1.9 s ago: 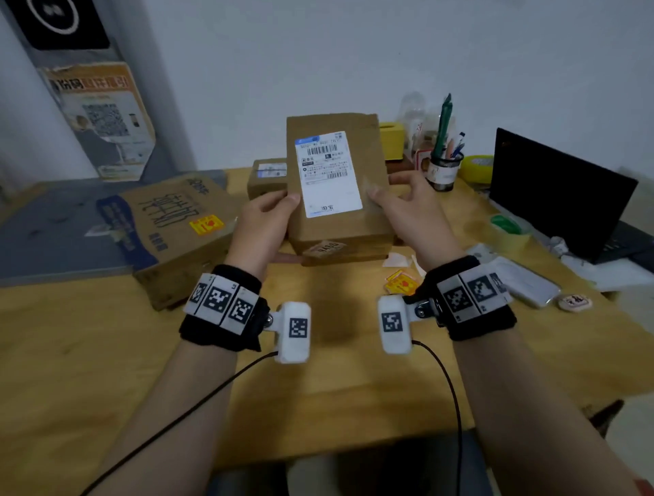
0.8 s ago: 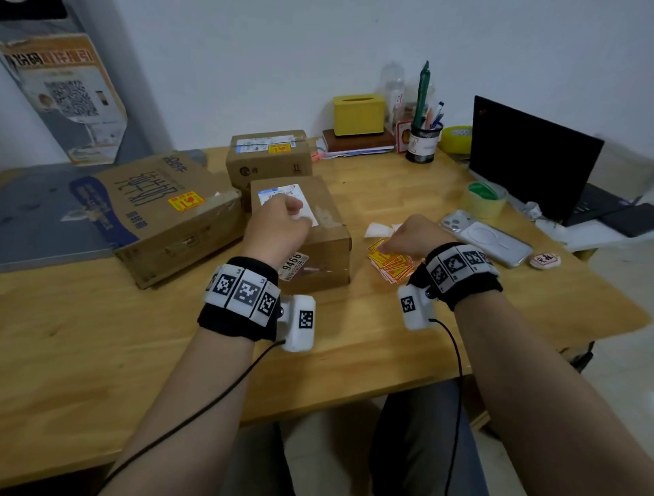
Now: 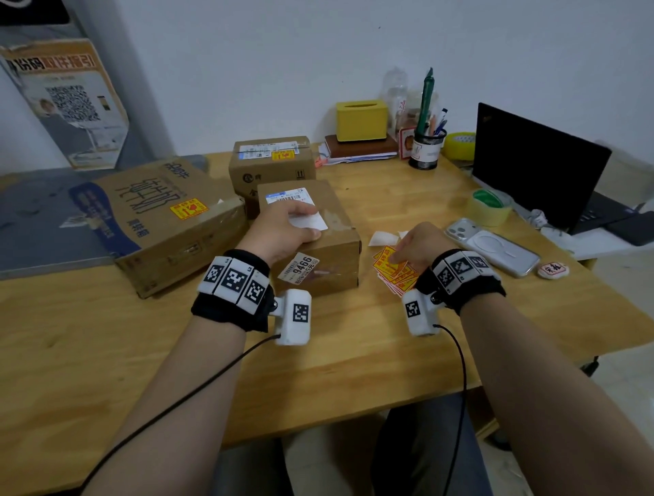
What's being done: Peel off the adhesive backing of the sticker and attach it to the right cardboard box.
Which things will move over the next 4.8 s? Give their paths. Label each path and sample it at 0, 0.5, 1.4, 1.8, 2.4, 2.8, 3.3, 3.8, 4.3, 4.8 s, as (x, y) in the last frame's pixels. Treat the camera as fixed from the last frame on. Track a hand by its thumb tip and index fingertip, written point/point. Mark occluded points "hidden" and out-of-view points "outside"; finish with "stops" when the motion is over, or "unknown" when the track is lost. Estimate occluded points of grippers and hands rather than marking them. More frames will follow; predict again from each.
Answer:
yellow and red fragile sticker: (392, 262) (341, 157) (310, 129) (303, 129) (304, 122) (303, 122) (301, 124) (287, 128) (300, 150) (304, 135)
left hand: (319, 229)/(319, 207) (298, 166)/(310, 172) (291, 144)/(297, 149) (286, 148)/(292, 149) (291, 144)/(295, 146) (292, 141)/(297, 139) (293, 138)/(297, 138) (289, 137)/(296, 133) (294, 143)/(300, 141) (292, 144)/(296, 144)
right hand: (386, 260)/(400, 256) (350, 148)/(345, 156) (320, 127)/(318, 133) (314, 126)/(314, 133) (315, 119)/(315, 128) (314, 120)/(314, 131) (311, 122)/(310, 134) (301, 133)/(308, 125) (303, 131)/(305, 146) (321, 127)/(320, 144)

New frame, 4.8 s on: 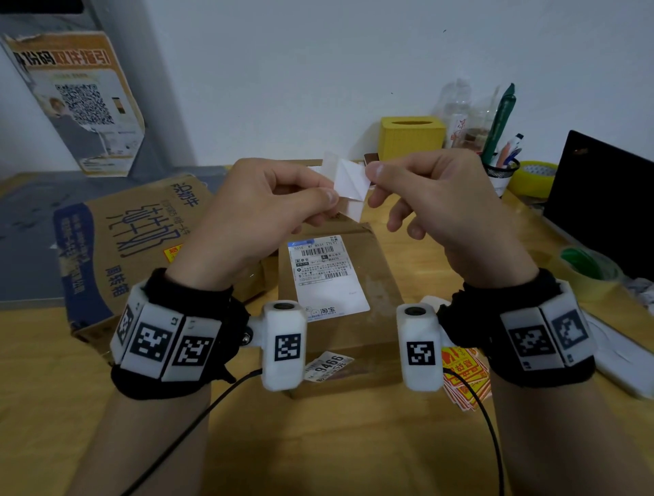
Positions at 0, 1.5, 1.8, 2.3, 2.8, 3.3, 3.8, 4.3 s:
yellow and red fragile sticker: (350, 180) (459, 175) (450, 184) (360, 208) (341, 296) (359, 276) (339, 283) (351, 285)
white sticker backing paper: (331, 174) (422, 247) (450, 257) stops
left hand: (331, 192)/(338, 195) (446, 249)/(440, 264) (405, 188)/(424, 221) (335, 209)/(346, 219) (340, 260)/(337, 282) (342, 277)/(343, 291) (328, 285)/(331, 291) (298, 279)/(307, 309)
right hand: (376, 169)/(372, 193) (511, 161)/(496, 174) (504, 173)/(490, 183) (397, 242)/(400, 200) (358, 281)/(374, 298) (383, 274)/(382, 288) (365, 281)/(363, 279) (367, 284)/(374, 306)

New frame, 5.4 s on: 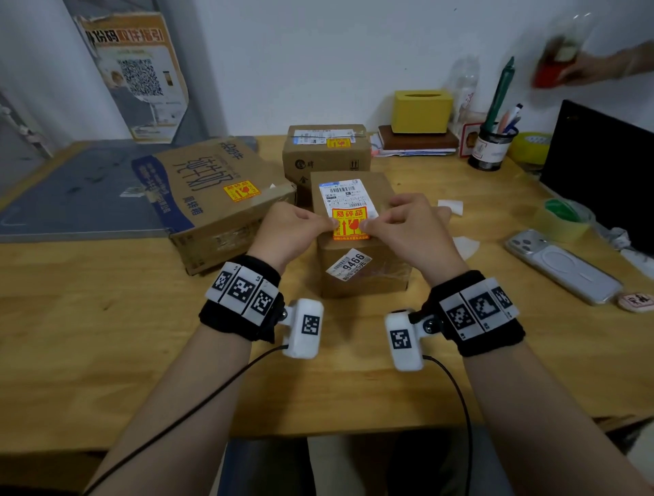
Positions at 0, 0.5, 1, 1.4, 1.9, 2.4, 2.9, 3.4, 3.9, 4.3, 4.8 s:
left hand: (337, 216)/(335, 222) (338, 219)/(338, 223) (339, 219)/(338, 225) (339, 222)/(339, 229) (339, 222)/(339, 230) (340, 223)/(340, 230) (338, 224)/(339, 234) (333, 227)/(318, 225) (330, 229)/(325, 225) stops
right hand: (356, 221)/(371, 234) (358, 224)/(370, 237) (360, 226)/(371, 237) (358, 224)/(364, 227) (356, 230)/(365, 233) (355, 231)/(375, 241) (368, 211)/(358, 226) (353, 225)/(341, 240) (345, 224)/(348, 247) (340, 224)/(339, 244) (357, 220)/(364, 240)

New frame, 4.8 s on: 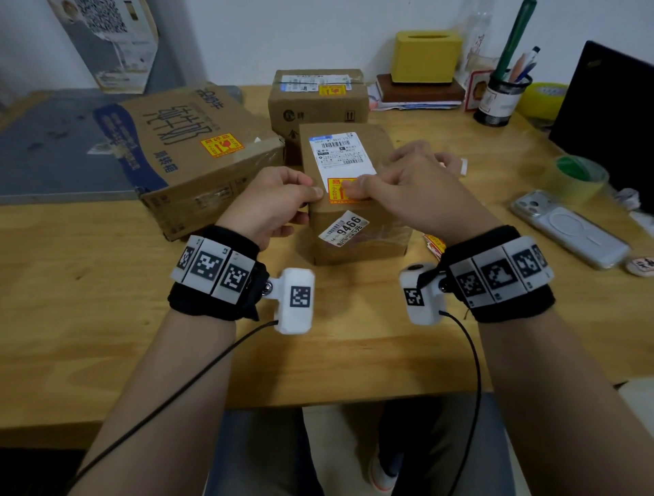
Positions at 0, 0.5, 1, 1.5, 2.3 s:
small cardboard box with white shipping label and 9466 tag: (353, 193) (353, 193) (356, 194) (411, 93) (409, 135)
yellow and red fragile sticker: (347, 190) (348, 191) (347, 189) (395, 129) (403, 124)
left hand: (321, 187)/(317, 184) (322, 187)/(315, 184) (326, 191)/(316, 194) (359, 130)/(353, 106) (382, 104)/(389, 110)
right hand: (354, 177)/(361, 201) (363, 172)/(368, 202) (389, 187)/(395, 193) (451, 137)/(439, 120) (415, 110)/(424, 105)

